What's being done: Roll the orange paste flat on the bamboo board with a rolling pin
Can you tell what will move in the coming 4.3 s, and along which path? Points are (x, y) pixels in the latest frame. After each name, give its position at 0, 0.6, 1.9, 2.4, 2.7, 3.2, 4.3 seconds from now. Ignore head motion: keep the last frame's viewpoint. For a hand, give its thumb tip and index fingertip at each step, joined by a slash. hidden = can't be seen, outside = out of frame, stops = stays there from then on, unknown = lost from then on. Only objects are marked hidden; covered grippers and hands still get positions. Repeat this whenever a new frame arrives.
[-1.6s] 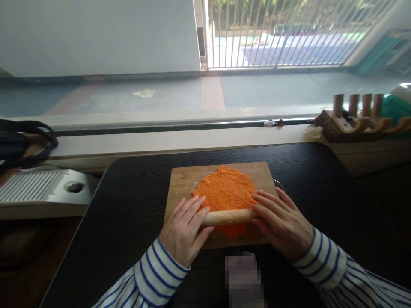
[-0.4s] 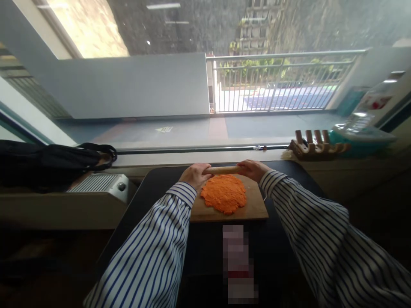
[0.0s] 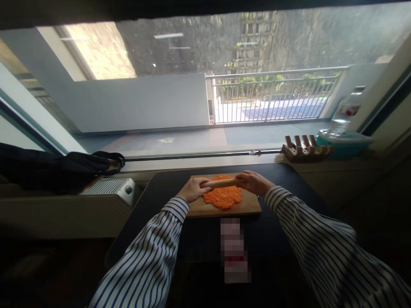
wooden rolling pin: (222, 183) (224, 204) (227, 200) (225, 207) (225, 205) (223, 205) (224, 209)
left hand: (214, 189)/(214, 185) (213, 212)/(214, 206) (214, 206)/(215, 201) (212, 214)/(214, 208) (217, 207)/(212, 195) (218, 206)/(214, 194) (220, 214)/(217, 197)
right hand: (237, 184)/(234, 179) (241, 205)/(237, 200) (243, 201)/(238, 196) (242, 206)/(236, 202) (238, 200)/(236, 200) (236, 198)/(233, 189) (237, 205)/(235, 194)

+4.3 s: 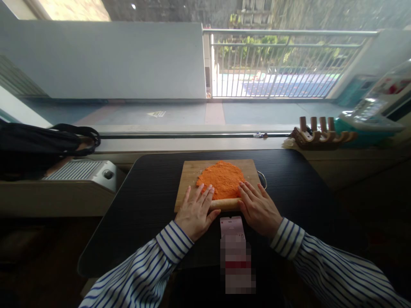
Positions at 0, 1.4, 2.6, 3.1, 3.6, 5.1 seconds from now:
wooden rolling pin: (224, 204) (224, 201) (230, 185) (233, 194) (231, 190) (233, 179)
left hand: (219, 210)/(216, 189) (221, 205)/(217, 185) (225, 185)/(219, 173) (225, 201)/(222, 183) (226, 189)/(221, 174) (229, 169)/(224, 160)
right hand: (240, 201)/(237, 186) (239, 197)/(238, 183) (243, 178)/(243, 169) (248, 195)/(247, 182) (245, 183)/(243, 174) (245, 165)/(243, 161)

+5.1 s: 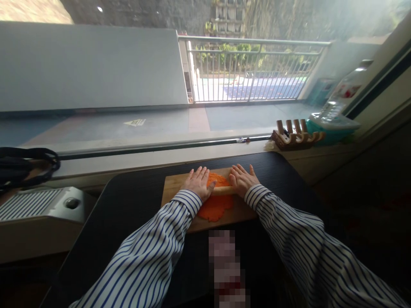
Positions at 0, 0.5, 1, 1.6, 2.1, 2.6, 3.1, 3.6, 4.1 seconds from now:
left hand: (215, 181)/(209, 171) (217, 193)/(210, 179) (216, 175)/(210, 165) (219, 187)/(213, 173) (219, 188)/(215, 174) (207, 201)/(212, 191) (217, 184)/(212, 172) (217, 190)/(214, 179) (219, 186)/(214, 172)
right hand: (231, 175)/(229, 169) (234, 187)/(233, 177) (232, 170)/(234, 164) (234, 185)/(234, 175) (234, 182)/(234, 174) (237, 199)/(236, 197) (234, 178)/(233, 172) (237, 186)/(235, 177) (234, 179)/(232, 173)

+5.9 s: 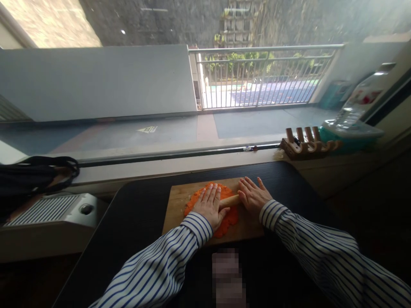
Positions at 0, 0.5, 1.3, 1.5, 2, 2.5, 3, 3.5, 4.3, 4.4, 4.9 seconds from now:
wooden rolling pin: (228, 202) (224, 192) (225, 193) (218, 189) (219, 191) (218, 189) (219, 190) (225, 199) (211, 212) (210, 211) (208, 200)
left hand: (229, 208)/(219, 189) (220, 186)/(212, 176) (214, 200)/(218, 187) (210, 195)/(211, 183) (217, 196)/(213, 181) (218, 195)/(212, 180) (218, 196)/(213, 182) (216, 216)/(218, 198) (194, 219)/(198, 211) (196, 217)/(197, 203) (197, 190)/(194, 181)
right hand: (239, 191)/(238, 182) (230, 174)/(230, 169) (234, 193)/(233, 189) (226, 186)/(224, 182) (226, 184)/(224, 175) (226, 184)/(225, 175) (227, 187)/(225, 177) (236, 207)/(231, 192) (228, 213)/(223, 208) (227, 209)/(223, 207) (218, 183)/(217, 180)

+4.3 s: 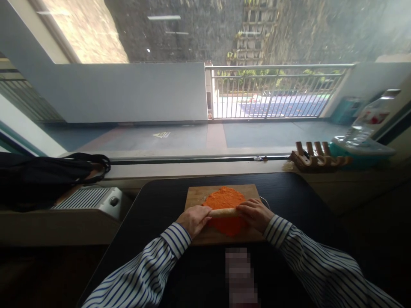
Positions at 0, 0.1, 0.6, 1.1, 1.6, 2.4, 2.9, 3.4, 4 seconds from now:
wooden rolling pin: (224, 212) (224, 211) (221, 202) (222, 204) (221, 199) (222, 208) (219, 194) (221, 200) (216, 192)
left hand: (209, 217)/(212, 211) (211, 215)/(211, 204) (212, 192)/(209, 183) (212, 197)/(210, 187) (212, 187)/(209, 179) (216, 210)/(210, 192) (210, 179)/(204, 171) (215, 191)/(209, 183) (208, 175)/(203, 173)
right hand: (240, 214)/(235, 210) (239, 211)/(235, 209) (231, 187)/(230, 185) (233, 193)/(231, 186) (230, 183)/(228, 177) (233, 202)/(233, 193) (226, 174)/(225, 170) (229, 185)/(228, 181) (224, 171)/(223, 171)

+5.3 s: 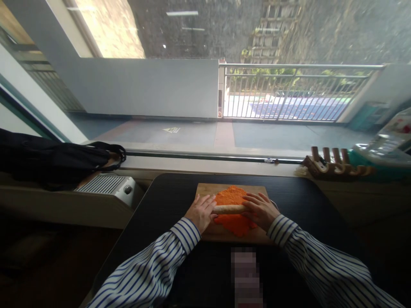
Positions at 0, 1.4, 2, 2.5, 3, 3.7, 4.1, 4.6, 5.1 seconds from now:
wooden rolling pin: (229, 210) (218, 207) (216, 218) (217, 208) (217, 198) (218, 202) (221, 198) (219, 190) (220, 193)
left hand: (216, 214)/(217, 204) (208, 195)/(205, 185) (210, 221)/(205, 202) (208, 210)/(209, 198) (211, 189)/(208, 181) (213, 204)/(211, 192) (214, 194)/(213, 188) (213, 177)/(212, 172) (213, 183)/(212, 176)
right hand: (243, 213)/(240, 206) (226, 192)/(225, 189) (227, 215)/(227, 205) (227, 211)/(228, 205) (225, 190)/(225, 185) (225, 203)/(226, 202) (230, 197)/(228, 195) (227, 180)/(225, 178) (227, 185)/(227, 179)

